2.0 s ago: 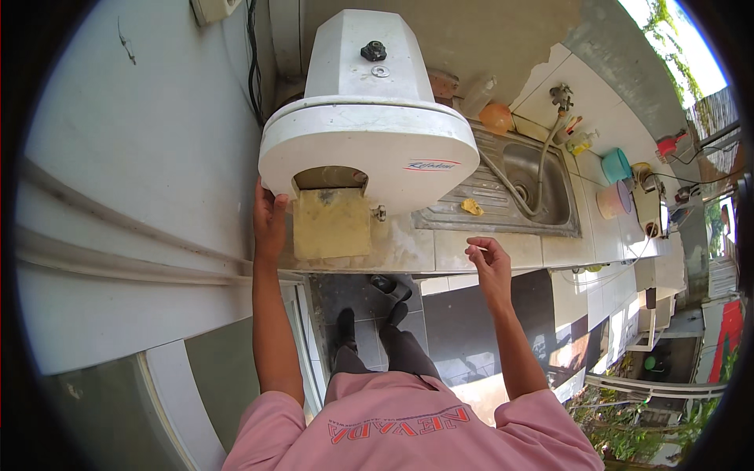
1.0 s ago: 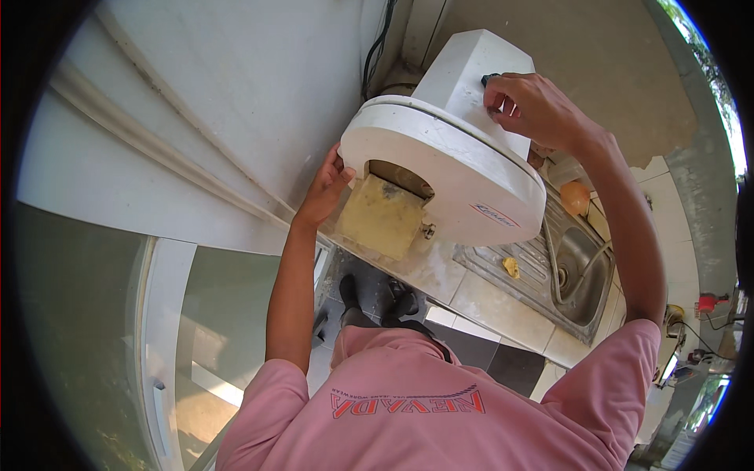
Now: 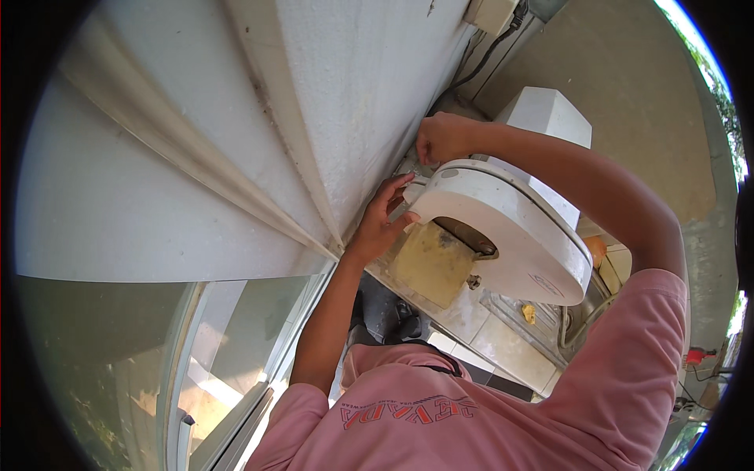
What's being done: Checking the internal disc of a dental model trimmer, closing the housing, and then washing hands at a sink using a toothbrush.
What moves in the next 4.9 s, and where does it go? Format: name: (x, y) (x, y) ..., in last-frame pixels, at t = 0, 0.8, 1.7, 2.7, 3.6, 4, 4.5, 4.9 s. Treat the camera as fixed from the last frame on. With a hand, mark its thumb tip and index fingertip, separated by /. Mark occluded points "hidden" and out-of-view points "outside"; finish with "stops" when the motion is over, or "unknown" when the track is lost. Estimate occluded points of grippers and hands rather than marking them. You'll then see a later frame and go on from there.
black star knob: hidden hidden (557, 135) (418, 178) stops
left hand: (419, 217)/(410, 175) (421, 216)/(404, 172) (416, 219)/(408, 176) (404, 222)/(403, 183) (395, 229)/(401, 186) (394, 228)/(404, 185) (395, 226)/(406, 180) (399, 224)/(391, 168)
right hand: (435, 160)/(429, 162) (424, 175)/(417, 178) (554, 146)/(546, 124) (412, 181)/(414, 187) (399, 175)/(421, 188) (398, 177)/(423, 194) (403, 177)/(421, 193) (399, 170)/(416, 190)

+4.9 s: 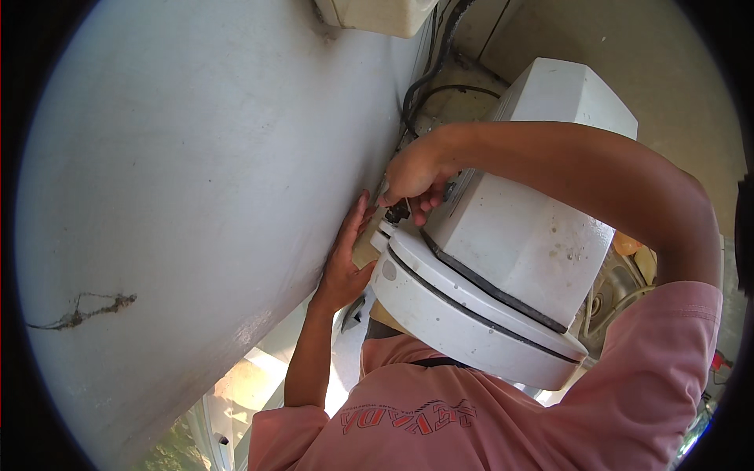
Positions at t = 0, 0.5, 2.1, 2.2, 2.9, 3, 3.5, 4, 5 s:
black star knob: (398, 212) (395, 213) hidden hidden (407, 193) (404, 192) (413, 176) hidden hidden
left hand: (384, 258)/(365, 197) (380, 261)/(363, 198) (399, 263)/(362, 202) (399, 263)/(360, 204) (394, 254)/(379, 227) (386, 258)/(371, 231) (346, 307)/(343, 289) (322, 327)/(319, 314) (328, 329)/(327, 315)
right hand: (373, 202)/(401, 216) (377, 200)/(405, 214) (389, 214)/(397, 202) (386, 216)/(395, 206) (388, 202)/(407, 206) (380, 201)/(404, 209) (401, 191)/(423, 196) (406, 202)/(423, 200) (400, 194)/(419, 193)

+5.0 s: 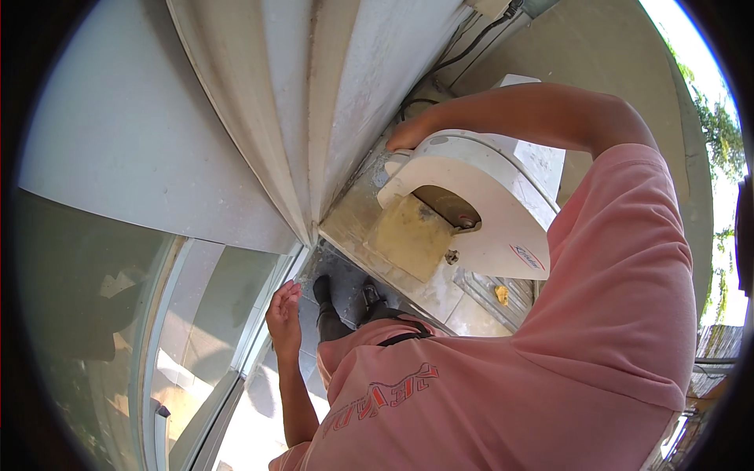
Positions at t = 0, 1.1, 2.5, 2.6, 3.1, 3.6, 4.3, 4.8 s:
left hand: (292, 297)/(291, 283) (287, 302)/(285, 290) (446, 233)/(437, 189) (438, 230)/(424, 189) (345, 295)/(338, 276) (312, 307)/(309, 291) (279, 343)/(274, 330) (348, 278)/(351, 257)
right hand: (390, 159)/(402, 163) (397, 158)/(401, 157) (379, 140)/(394, 154) (379, 141)/(392, 154) (407, 164)/(408, 165) (396, 156)/(395, 154) (405, 168)/(412, 171) (481, 90)/(482, 100)

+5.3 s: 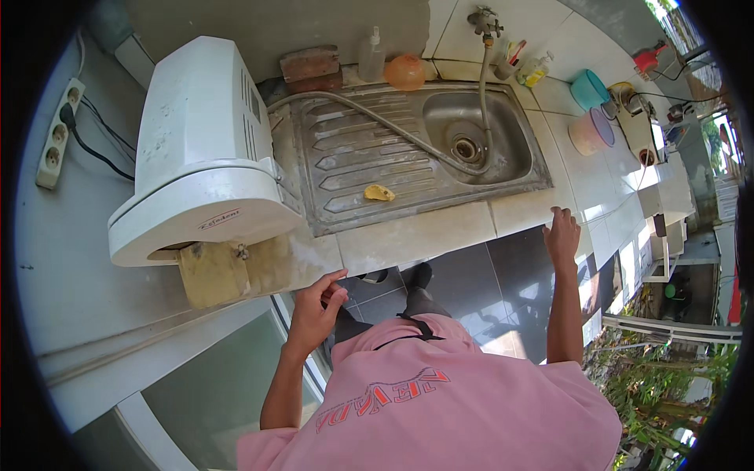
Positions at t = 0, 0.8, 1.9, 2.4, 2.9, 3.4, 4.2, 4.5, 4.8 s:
yellow dental model: (378, 193) (365, 197) (429, 230) (465, 98) (471, 80) (471, 84) (471, 90) (470, 75) (459, 73)
long grey-beige water hose: (424, 146) (454, 142) (442, 159) (437, 148) stops
left hand: (342, 291)/(344, 273) (371, 198)/(348, 192) (425, 233)/(400, 227) (461, 90)/(463, 86) (465, 72)/(468, 68) (467, 68)/(468, 73) (464, 78)/(470, 84) (465, 67)/(470, 65) (455, 65)/(461, 65)
right hand: (550, 218)/(555, 210) (498, 89)/(503, 78) (460, 96)/(461, 93) (469, 19)/(479, 21) (470, 19)/(473, 18) (504, 59)/(499, 59) (479, 64)/(489, 73) (507, 57)/(512, 55) (512, 65)/(509, 64)

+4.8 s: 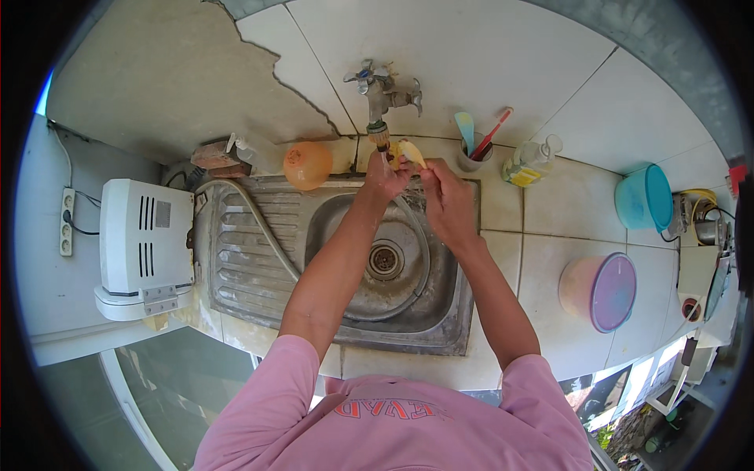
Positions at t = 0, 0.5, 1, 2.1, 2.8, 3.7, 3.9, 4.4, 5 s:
yellow dental model: (395, 154) (393, 159) hidden (389, 186) (389, 185) (378, 178) (387, 174) (391, 179) (404, 187)
yellow-orange toothbrush: (417, 159) (404, 170) (400, 148) (398, 194) (398, 181) (394, 205) (407, 183) (415, 191) (522, 255)
left hand: (390, 142)/(403, 141) (384, 140)/(396, 143) (371, 172)/(392, 167) (393, 172)/(402, 170) (378, 169)/(391, 162) (373, 173)/(381, 165) (384, 168)/(392, 159) (370, 163)/(392, 161) (394, 180)/(403, 166)
right hand: (429, 169)/(429, 164) (408, 185)/(411, 186) (394, 164)/(401, 159) (401, 202)/(403, 209) (407, 195)/(407, 194) (404, 217)/(402, 221) (414, 200)/(413, 203) (419, 207)/(420, 209) (493, 231)/(498, 220)

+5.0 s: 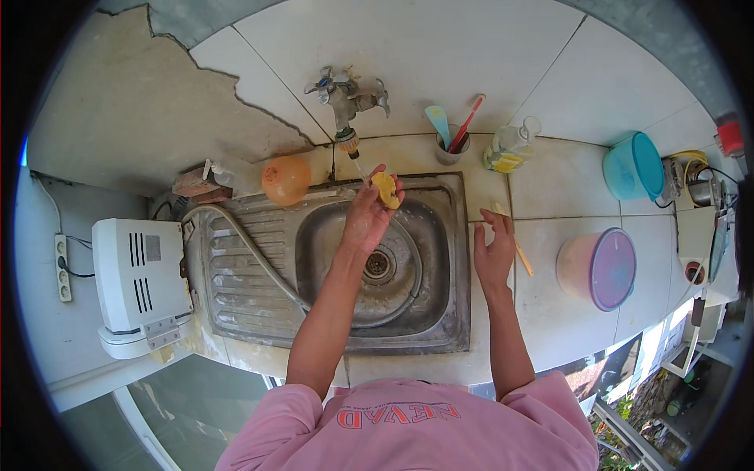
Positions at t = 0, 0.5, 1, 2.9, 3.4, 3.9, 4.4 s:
yellow dental model: (386, 190) (353, 185) (466, 216) (490, 228) stops
left hand: (375, 184)/(383, 167) (356, 191)/(355, 174) (379, 175)/(391, 181) (338, 249)/(357, 233) (328, 245)/(347, 220) (324, 245)/(345, 219) (351, 232)/(373, 205)
right hand: (483, 223)/(487, 211) (361, 179)/(355, 193) (470, 222)/(476, 213) (335, 289)/(348, 251) (321, 271)/(337, 235) (325, 257)/(344, 223) (397, 232)/(385, 196)

